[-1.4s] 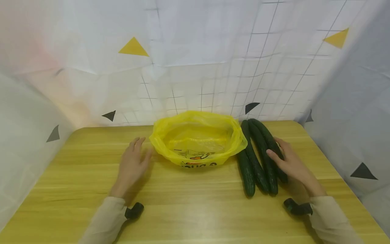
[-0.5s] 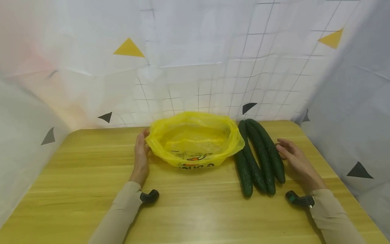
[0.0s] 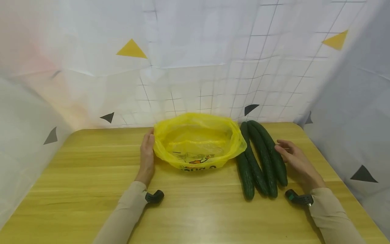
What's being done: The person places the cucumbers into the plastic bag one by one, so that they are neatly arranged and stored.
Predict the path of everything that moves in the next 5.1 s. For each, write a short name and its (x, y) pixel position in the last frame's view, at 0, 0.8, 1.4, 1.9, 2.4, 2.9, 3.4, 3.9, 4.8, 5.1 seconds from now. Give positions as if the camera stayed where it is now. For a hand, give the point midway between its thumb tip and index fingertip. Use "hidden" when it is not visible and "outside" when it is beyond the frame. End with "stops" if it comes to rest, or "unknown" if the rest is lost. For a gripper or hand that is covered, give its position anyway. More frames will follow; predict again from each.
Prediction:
curved green cucumber: (274, 149) (273, 149) (275, 149) (278, 145) (283, 135) (287, 126) (283, 122) (279, 119) (271, 110) (268, 108)
right hand: (282, 143) (275, 144) (277, 143) (284, 141) (290, 133) (294, 126) (289, 124) (286, 121) (275, 115) (272, 114)

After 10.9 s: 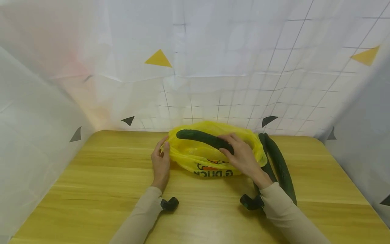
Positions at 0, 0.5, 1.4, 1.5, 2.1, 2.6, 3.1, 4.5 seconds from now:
curved green cucumber: (216, 142) (214, 144) (211, 146) (210, 147) (210, 150) (210, 152) (211, 153) (211, 155)
right hand: (222, 143) (220, 145) (219, 147) (218, 148) (217, 151) (216, 152) (216, 153) (216, 155)

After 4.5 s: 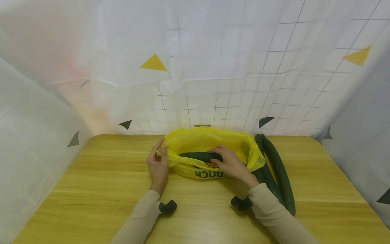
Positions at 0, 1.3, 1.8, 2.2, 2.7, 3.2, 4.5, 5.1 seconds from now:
right hand: (213, 157) (215, 157) (216, 159) (216, 163) (219, 162) (227, 156) (252, 143) (261, 141)

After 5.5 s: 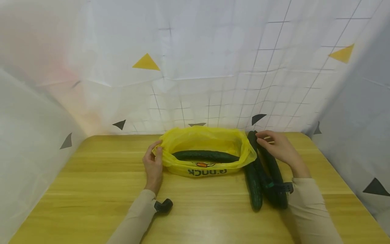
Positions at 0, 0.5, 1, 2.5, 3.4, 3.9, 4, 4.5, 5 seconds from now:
green cucumber with pointed tip: (274, 167) (274, 167) (274, 167) (273, 167) (274, 164) (275, 160) (275, 158) (275, 153) (276, 145)
right hand: (261, 138) (270, 139) (272, 146) (271, 155) (273, 152) (274, 148) (274, 147) (275, 141) (277, 134)

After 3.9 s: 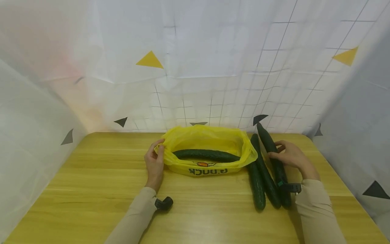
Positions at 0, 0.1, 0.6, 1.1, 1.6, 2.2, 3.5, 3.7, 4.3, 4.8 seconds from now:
green cucumber with pointed tip: (276, 161) (276, 159) (277, 154) (277, 145) (281, 134) (291, 121) (304, 111) (305, 110) (296, 110) (277, 115)
right hand: (275, 149) (275, 148) (276, 142) (279, 135) (286, 125) (296, 116) (306, 111) (306, 111) (295, 112) (278, 116)

